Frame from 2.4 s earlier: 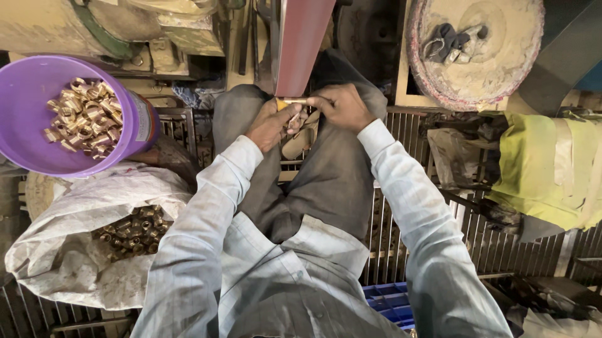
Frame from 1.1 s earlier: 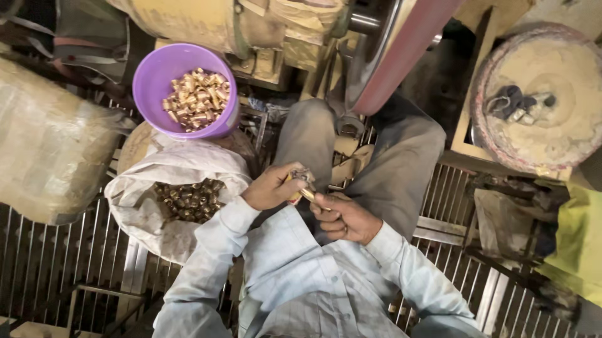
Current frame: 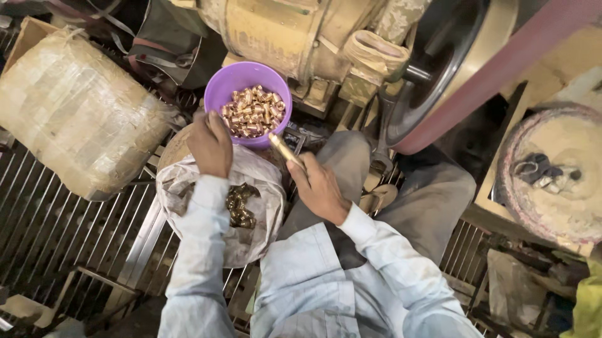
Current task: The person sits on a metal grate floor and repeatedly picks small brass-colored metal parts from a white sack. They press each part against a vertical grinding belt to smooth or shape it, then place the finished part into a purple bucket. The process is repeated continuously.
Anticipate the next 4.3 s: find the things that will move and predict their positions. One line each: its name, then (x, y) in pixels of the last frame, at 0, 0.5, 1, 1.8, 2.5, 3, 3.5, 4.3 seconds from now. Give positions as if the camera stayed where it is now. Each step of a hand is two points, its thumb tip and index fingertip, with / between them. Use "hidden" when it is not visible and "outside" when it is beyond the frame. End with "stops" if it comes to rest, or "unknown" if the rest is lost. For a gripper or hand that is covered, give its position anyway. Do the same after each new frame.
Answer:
brass rod tool: (284, 150) (276, 127) (275, 125) (275, 156) (285, 186) (286, 191) (300, 199) (300, 202)
rag-wrapped yellow holder: hidden hidden hidden (264, 138) hidden hidden (244, 129) hidden
left hand: (214, 113)/(217, 121) (217, 106)/(207, 107) (218, 105)/(206, 105) (248, 136)/(263, 132) (270, 144)/(277, 164) (276, 148)/(280, 171) (220, 109)/(243, 125) (228, 152)/(234, 159)
right hand: (293, 165)/(299, 167) (281, 139)/(290, 139) (284, 130)/(287, 148) (278, 167)/(284, 163) (281, 195)/(286, 203) (283, 204)/(295, 212) (302, 211)/(313, 222) (302, 212)/(311, 222)

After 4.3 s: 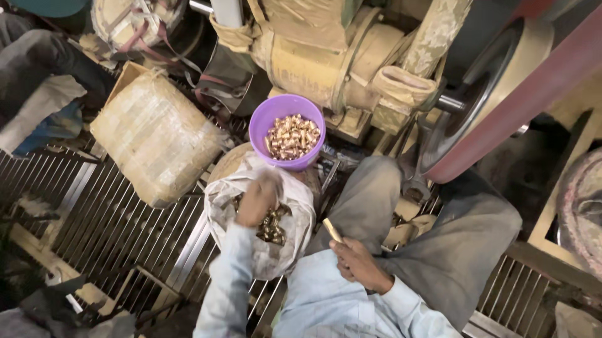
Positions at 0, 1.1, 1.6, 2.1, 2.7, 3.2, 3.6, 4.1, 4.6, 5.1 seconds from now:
brass rod tool: (333, 232) (329, 235) (352, 242) (374, 245) (364, 249) (364, 249) (363, 249) (363, 242) (339, 238) (296, 207)
rag-wrapped yellow holder: hidden (268, 218) (320, 247) (333, 247) (332, 244) (332, 242) (331, 242) (327, 233) (311, 235) (306, 229)
left hand: (272, 180)/(277, 187) (280, 218)/(270, 214) (333, 260)/(334, 247) (343, 245)/(349, 243) (343, 238)/(349, 242) (343, 236)/(349, 241) (343, 240)/(348, 241) (333, 229)/(339, 225) (302, 224)/(311, 222) (312, 236)/(305, 212)
right hand: (334, 242)/(342, 253) (328, 245)/(336, 257) (345, 256)/(344, 248) (356, 249)/(359, 242) (350, 252)/(354, 240) (351, 249)/(355, 240) (351, 251)/(354, 239) (352, 248)/(355, 236) (331, 244)/(334, 241) (301, 211)/(301, 220)

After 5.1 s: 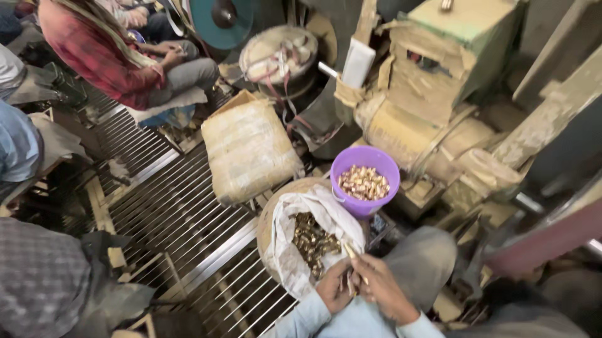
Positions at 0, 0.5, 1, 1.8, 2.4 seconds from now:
brass rod tool: (351, 253) (369, 252) (354, 255) (390, 267) (399, 292)
rag-wrapped yellow holder: (351, 280) (356, 285) (360, 286) (367, 287) (366, 284)
left hand: (354, 289)/(356, 262) (358, 264)/(362, 270) (363, 275)/(368, 270) (371, 268)/(375, 273) (375, 277)/(382, 277)
right hand: (355, 260)/(351, 268) (376, 251)/(366, 270) (359, 252)/(342, 263) (391, 275)/(382, 275) (394, 290)/(396, 282)

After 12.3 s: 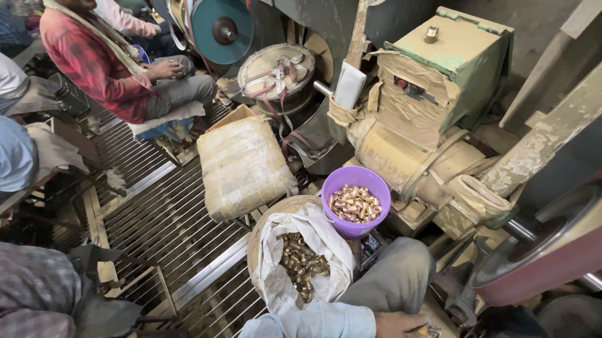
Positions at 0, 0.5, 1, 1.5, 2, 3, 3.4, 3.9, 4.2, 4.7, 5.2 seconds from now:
brass rod tool: hidden hidden hidden outside outside (506, 329) (505, 329) (504, 330) (503, 330) (506, 332) (509, 335)
rag-wrapped yellow holder: (428, 330) (429, 323) (429, 317) outside outside (480, 318) stops
left hand: outside/(426, 327) outside/(430, 323) (429, 335)/(428, 328) outside outside (490, 323)/(496, 332) (487, 323)/(491, 333) (488, 324)/(492, 335) (488, 324)/(491, 333) (492, 328)/(496, 336) (492, 327)/(498, 337)

